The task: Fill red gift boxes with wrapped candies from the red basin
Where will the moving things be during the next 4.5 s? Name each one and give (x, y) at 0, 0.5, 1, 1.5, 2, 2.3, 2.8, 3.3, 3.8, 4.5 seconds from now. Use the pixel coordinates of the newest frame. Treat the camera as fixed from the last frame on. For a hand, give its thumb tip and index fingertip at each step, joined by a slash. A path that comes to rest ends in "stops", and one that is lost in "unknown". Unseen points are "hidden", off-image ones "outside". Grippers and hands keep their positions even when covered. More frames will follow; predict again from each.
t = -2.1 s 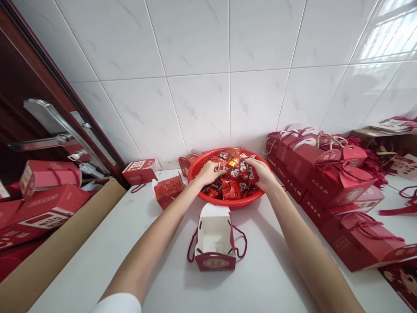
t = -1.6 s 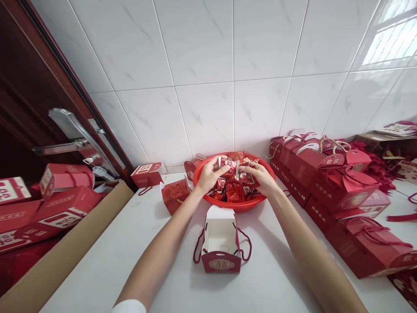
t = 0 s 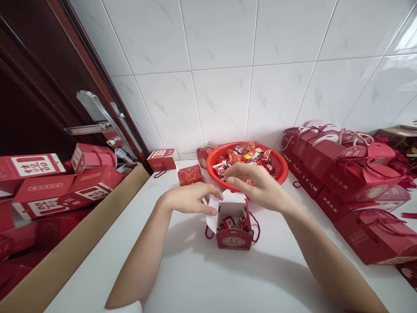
small wrapped candy: hidden hidden hidden hidden hidden hidden (256, 162) (236, 151) (233, 162) hidden
left hand: (216, 210)/(223, 202) (230, 166)/(234, 167) (252, 171)/(254, 162) (228, 156)/(234, 152) (255, 166)/(261, 164) (255, 171)/(261, 166) (254, 168)/(260, 164) (245, 155)/(243, 150) (234, 167)/(236, 166) (222, 215)/(228, 207)
right hand: (227, 177)/(225, 182) (286, 150)/(279, 151) (311, 147)/(303, 150) (308, 146)/(302, 150) (304, 147)/(298, 151) (302, 146)/(295, 150) (297, 150)/(290, 155) (266, 160)/(263, 160) (260, 167)/(255, 167) (243, 222)/(243, 216)

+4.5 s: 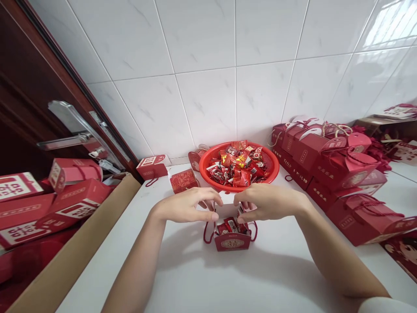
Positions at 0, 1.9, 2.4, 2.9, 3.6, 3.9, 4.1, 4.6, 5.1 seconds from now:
red gift box with cord handles and round gold emblem: (231, 230) (236, 231) (241, 227) (241, 228) (258, 220) (264, 238) (318, 205) outside (386, 151)
left hand: (219, 218)/(225, 209) (230, 231)/(221, 215) (238, 225)/(230, 208) (237, 225)/(234, 207) (251, 219)/(252, 182) (264, 254)/(260, 184) (246, 231)/(253, 195) (238, 200)/(242, 199) (240, 209)/(246, 210)

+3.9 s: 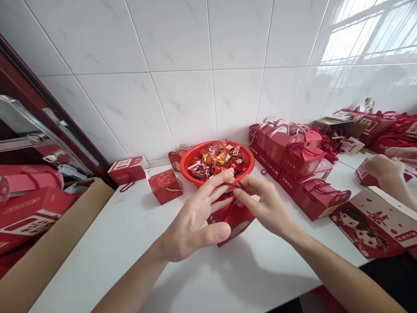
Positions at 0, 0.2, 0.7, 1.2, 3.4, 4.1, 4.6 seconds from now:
red gift box with cord handles and round gold emblem: (235, 219) (273, 186) (351, 139) (328, 145) (332, 152) stops
left hand: (231, 228)/(231, 175) (218, 214)/(224, 184) (214, 191)/(218, 191) (216, 199)/(222, 200) unknown
right hand: (233, 189)/(239, 198) (307, 137)/(305, 145) (357, 101)/(357, 109) (318, 126)/(316, 134) (230, 215)/(226, 211) (224, 216)/(221, 223) (219, 223)/(209, 226)

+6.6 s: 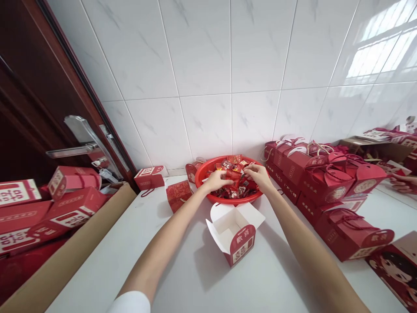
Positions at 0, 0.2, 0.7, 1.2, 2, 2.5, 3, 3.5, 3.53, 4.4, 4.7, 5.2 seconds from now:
bunch of red and yellow candy packets: (236, 175) (235, 171) (237, 175) (245, 175) (239, 183) (242, 173) (245, 173) (236, 175) (235, 175) (247, 175) (245, 176) (254, 172)
left hand: (235, 182)/(231, 181) (233, 176)/(230, 171) (229, 172)/(228, 167) (236, 190)/(236, 186) (231, 192)/(238, 188) (227, 180)/(232, 174) (222, 174)/(225, 171) (227, 171)/(227, 171) (228, 171)/(227, 171) (230, 186)/(233, 184) (228, 175)/(229, 173) (227, 183)/(231, 186)
right hand: (242, 170)/(244, 171) (238, 170)/(241, 169) (240, 165)/(245, 171) (242, 168)/(243, 168) (239, 189)/(240, 189) (244, 168)/(248, 169) (246, 164)/(250, 167) (234, 175)/(235, 175) (233, 176)/(235, 176) (248, 162)/(253, 165) (246, 164)/(249, 164) (248, 160)/(248, 162)

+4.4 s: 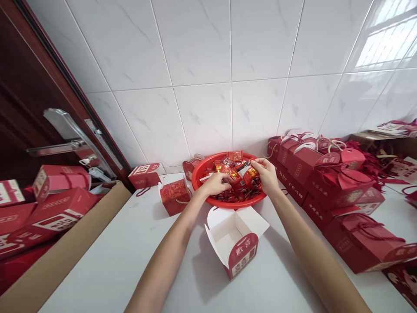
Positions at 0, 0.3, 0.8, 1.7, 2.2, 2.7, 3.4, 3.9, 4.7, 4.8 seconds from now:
left hand: (231, 186)/(234, 184) (229, 173)/(229, 171) (227, 183)/(231, 186) (233, 203)/(245, 196) (234, 205)/(234, 205) (241, 174)/(237, 178) (239, 169)/(235, 173) (235, 163)/(234, 168) (225, 160)/(231, 162) (226, 162)/(232, 162)

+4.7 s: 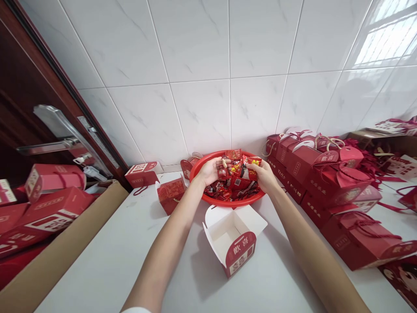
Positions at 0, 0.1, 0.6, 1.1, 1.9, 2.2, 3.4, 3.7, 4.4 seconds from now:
red gift box with arched flaps and white printed panel: (233, 240) (233, 240) (233, 240) (233, 240) (233, 240) (233, 240) (233, 240) (235, 251) (229, 262)
bunch of red and yellow candy packets: (250, 169) (250, 169) (249, 169) (253, 167) (252, 166) (250, 166) (234, 199) (232, 247) hidden
few dark red wrapped candies: (222, 170) (222, 170) (223, 172) (228, 173) (236, 174) (233, 173) (228, 254) hidden hidden
left hand: (223, 158)/(230, 160) (224, 161)/(230, 160) (228, 168)/(229, 163) (247, 191)/(244, 191) (234, 168)/(235, 171) (234, 163)/(234, 163) (218, 235)/(216, 229) (215, 243)/(210, 236) unknown
right hand: (246, 164)/(247, 158) (246, 164)/(247, 158) (245, 162)/(248, 158) (255, 158)/(253, 157) (251, 159)/(252, 159) (248, 158)/(248, 156) (233, 193)/(227, 187) (238, 212)/(239, 210) (239, 262)/(233, 237)

